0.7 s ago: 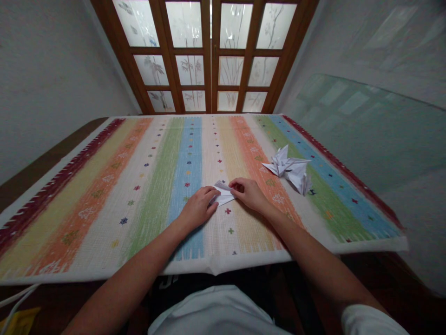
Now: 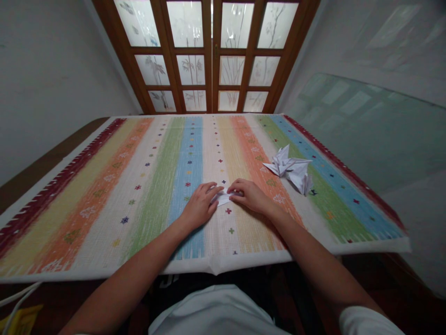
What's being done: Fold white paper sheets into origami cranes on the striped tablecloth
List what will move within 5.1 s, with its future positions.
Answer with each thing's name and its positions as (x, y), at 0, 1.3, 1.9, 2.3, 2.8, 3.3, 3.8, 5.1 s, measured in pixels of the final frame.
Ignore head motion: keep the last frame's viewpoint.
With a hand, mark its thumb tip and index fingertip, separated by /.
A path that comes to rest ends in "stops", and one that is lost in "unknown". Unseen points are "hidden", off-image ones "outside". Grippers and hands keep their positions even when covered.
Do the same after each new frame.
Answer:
left hand: (216, 201)/(223, 191) (219, 209)/(218, 192) (217, 203)/(216, 185) (226, 211)/(219, 184) (220, 201)/(216, 183) (221, 201)/(219, 186) (221, 200)/(219, 188) (213, 200)/(216, 184)
right hand: (230, 197)/(226, 195) (232, 190)/(228, 188) (226, 198)/(228, 193) (232, 181)/(230, 185) (223, 214)/(217, 184) (222, 200)/(221, 198) (224, 197)/(221, 193) (223, 195)/(232, 196)

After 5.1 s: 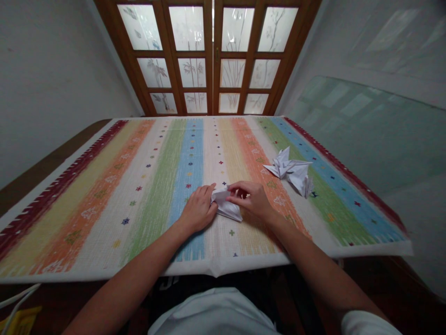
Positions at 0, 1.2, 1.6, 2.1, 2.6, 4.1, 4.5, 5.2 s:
white paper being folded: (225, 202) (225, 200) (225, 201) (223, 199) (223, 201) (227, 212) (229, 209) (218, 191)
left hand: (213, 201)/(217, 185) (213, 199)/(219, 187) (210, 201)/(219, 187) (214, 201)/(219, 189) (215, 204)/(221, 189) (217, 213)/(220, 211) (220, 199)/(220, 204) (208, 187)/(209, 186)
right hand: (224, 196)/(232, 197) (226, 197)/(229, 180) (225, 196)/(226, 183) (225, 197)/(225, 194) (227, 200)/(218, 191) (226, 205)/(224, 199) (221, 204)/(222, 197) (226, 199)/(224, 196)

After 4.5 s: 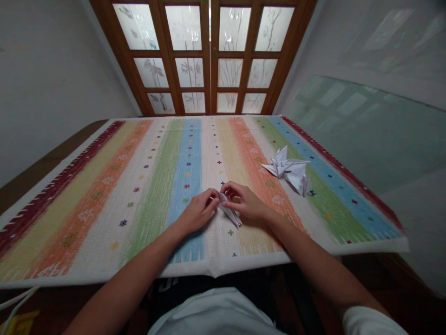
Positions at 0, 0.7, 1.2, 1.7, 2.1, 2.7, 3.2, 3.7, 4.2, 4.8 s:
white paper being folded: (228, 209) (216, 192) (220, 189) (222, 191) (225, 191) (220, 193) (219, 192) (220, 191) (220, 193) (222, 197)
left hand: (219, 199)/(219, 204) (207, 187)/(208, 186) (216, 200)/(211, 187) (213, 205)/(214, 194) (218, 206)/(215, 190) (216, 200)/(215, 187) (221, 203)/(216, 185) (219, 204)/(216, 185) (216, 201)/(217, 185) (208, 202)/(216, 184)
right hand: (220, 204)/(220, 197) (224, 199)/(222, 196) (229, 193)/(231, 183) (230, 189)/(229, 191) (230, 181)/(235, 188) (223, 219)/(217, 180) (220, 203)/(219, 188) (223, 203)/(220, 203) (224, 192)/(224, 186) (226, 192)/(227, 189)

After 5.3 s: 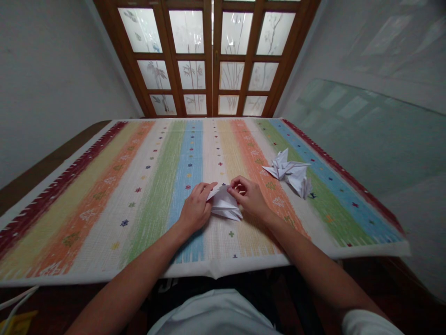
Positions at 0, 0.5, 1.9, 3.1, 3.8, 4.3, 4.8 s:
white paper being folded: (224, 201) (222, 207) (224, 212) (221, 205) (220, 204) (217, 203) (217, 196)
left hand: (206, 200)/(218, 185) (214, 202)/(221, 190) (215, 211)/(221, 208) (213, 200)/(215, 196) (216, 198)/(217, 201) (219, 197)/(220, 191) (213, 193)/(214, 183)
right hand: (227, 189)/(230, 190) (228, 201)/(223, 196) (225, 207)/(221, 199) (228, 197)/(227, 202) (223, 199)/(226, 198) (226, 201)/(218, 195) (221, 208)/(220, 196)

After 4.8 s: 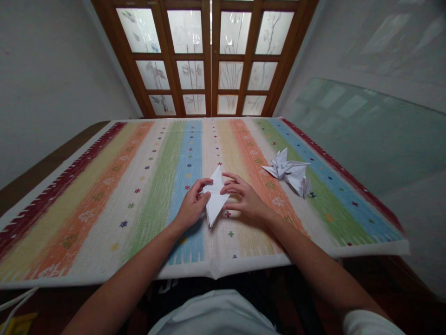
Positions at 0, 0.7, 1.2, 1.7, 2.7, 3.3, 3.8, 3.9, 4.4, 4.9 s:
left hand: (212, 193)/(213, 183) (212, 191)/(214, 190) (215, 200)/(216, 185) (216, 206)/(223, 203) (212, 201)/(216, 204) (208, 201)/(213, 202) (212, 203)/(218, 205) (212, 204)/(218, 206) (217, 209)/(220, 204) (210, 203)/(218, 202)
right hand: (220, 208)/(219, 196) (223, 200)/(221, 194) (228, 190)/(227, 191) (224, 211)/(222, 205) (225, 198)/(217, 194) (225, 199)/(219, 199) (222, 202)/(220, 203) (224, 208)/(220, 204) (225, 202)/(223, 204) (223, 208)/(220, 202)

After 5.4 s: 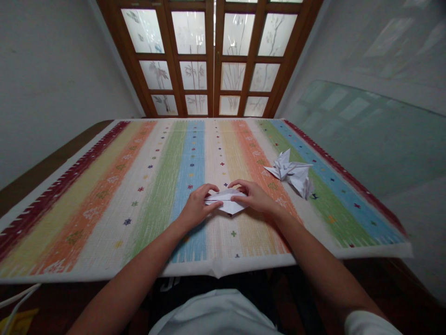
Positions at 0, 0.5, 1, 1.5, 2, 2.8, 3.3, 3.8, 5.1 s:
left hand: (219, 202)/(218, 194) (218, 203)/(217, 196) (220, 200)/(215, 192) (222, 201)/(215, 189) (218, 202)/(216, 189) (220, 207)/(226, 206) (220, 207)/(223, 207) (217, 202)/(221, 204) (221, 206)/(224, 207)
right hand: (231, 199)/(226, 190) (231, 195)/(226, 190) (230, 196)/(233, 199) (229, 197)/(231, 199) (230, 199)/(230, 193) (230, 197)/(228, 198) (229, 208)/(230, 212) (230, 203)/(224, 202) (230, 205)/(227, 207)

